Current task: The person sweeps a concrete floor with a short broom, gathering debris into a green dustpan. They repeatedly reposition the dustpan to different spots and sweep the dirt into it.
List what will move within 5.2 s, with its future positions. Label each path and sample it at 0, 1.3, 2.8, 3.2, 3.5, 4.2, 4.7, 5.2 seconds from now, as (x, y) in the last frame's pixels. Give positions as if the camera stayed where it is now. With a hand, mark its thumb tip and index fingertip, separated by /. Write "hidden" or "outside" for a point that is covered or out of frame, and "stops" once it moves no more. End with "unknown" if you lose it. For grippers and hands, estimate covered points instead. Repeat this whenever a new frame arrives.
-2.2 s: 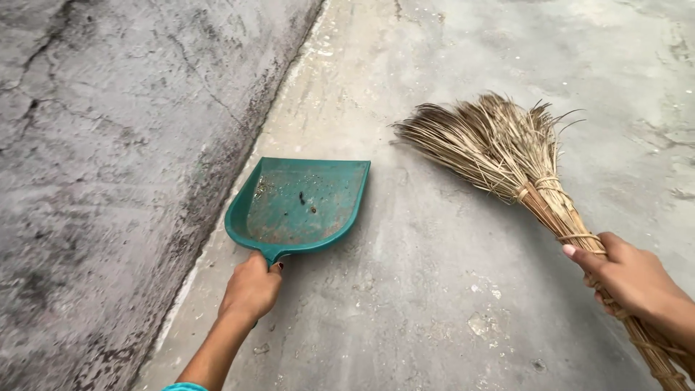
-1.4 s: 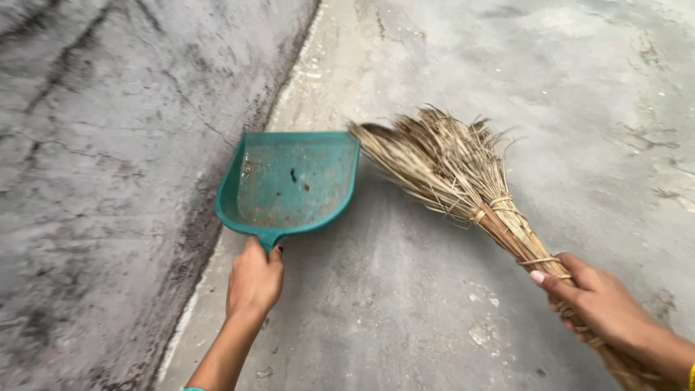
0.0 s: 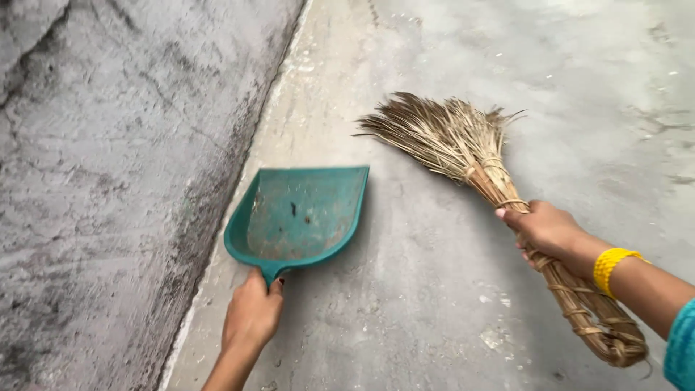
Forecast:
green plastic dustpan: (298, 217) (376, 160) stops
short straw broom: (494, 185) (584, 192) (576, 114) outside (609, 155) (610, 161) (533, 95) outside
left hand: (278, 278)/(262, 279) (476, 192)/(437, 157) (588, 167)/(575, 187) (608, 218)/(585, 224) (623, 237)/(609, 230) (526, 210)/(512, 194) (494, 161)/(470, 152) (686, 225)/(656, 212)
right hand: (497, 210)/(515, 229) (615, 247)/(641, 249) (582, 178)/(582, 180) (628, 203)/(635, 229) (600, 184)/(595, 196) (590, 199)/(590, 206) (616, 183)/(605, 196) (692, 215)/(686, 237)

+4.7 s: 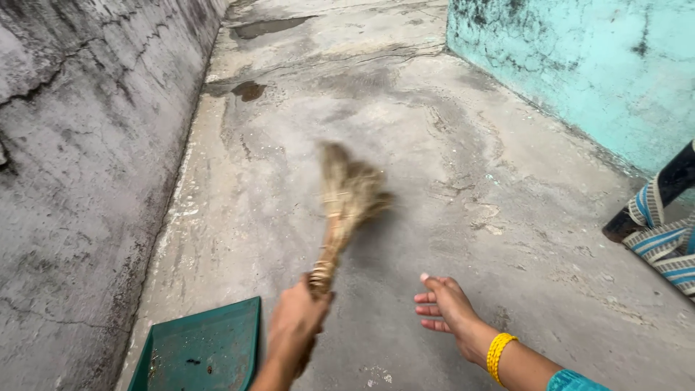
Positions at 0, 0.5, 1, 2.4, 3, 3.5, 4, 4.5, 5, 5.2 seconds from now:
short straw broom: (339, 228) (506, 264) (372, 236) (332, 266) (424, 246) (451, 244) (378, 243) (523, 248) (379, 250) (376, 245)
left hand: (326, 297)/(309, 289) (472, 307)/(456, 296) (372, 278)/(361, 284) (308, 326)/(294, 319) (390, 287)/(380, 279) (392, 314)/(385, 306) (394, 301)/(409, 313) (435, 312)/(434, 316) (406, 314)/(399, 326) (401, 306)/(401, 325)
right hand: (424, 279)/(428, 285) (484, 283)/(493, 296) (443, 293)/(447, 302) (417, 287)/(421, 296) (401, 282)/(397, 293) (428, 290)/(442, 293) (398, 294)/(395, 290) (451, 292)/(476, 293) (389, 330)/(399, 311) (384, 330)/(391, 315)

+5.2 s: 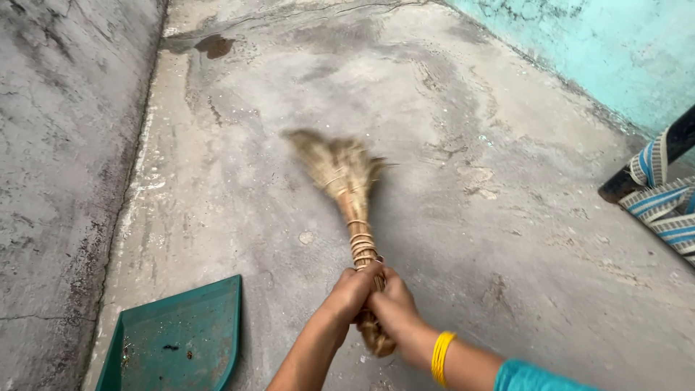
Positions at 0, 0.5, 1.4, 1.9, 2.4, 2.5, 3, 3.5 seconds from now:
short straw broom: (352, 203) (398, 212) (246, 185) (359, 191) (342, 157) (382, 145) (456, 140) (347, 139)
left hand: (379, 265)/(379, 284) (368, 281)/(353, 287) (253, 243)/(248, 252) (323, 254)/(313, 256) (356, 192)/(341, 215) (377, 186)/(363, 201) (423, 172)/(407, 197) (309, 174)/(306, 189)
right hand: (362, 290)/(368, 275) (364, 294)/(373, 280) (289, 222)/(298, 232) (326, 237)/(343, 237) (349, 205)/(349, 208) (366, 198)/(371, 201) (446, 174)/(439, 191) (387, 184)/(391, 193)

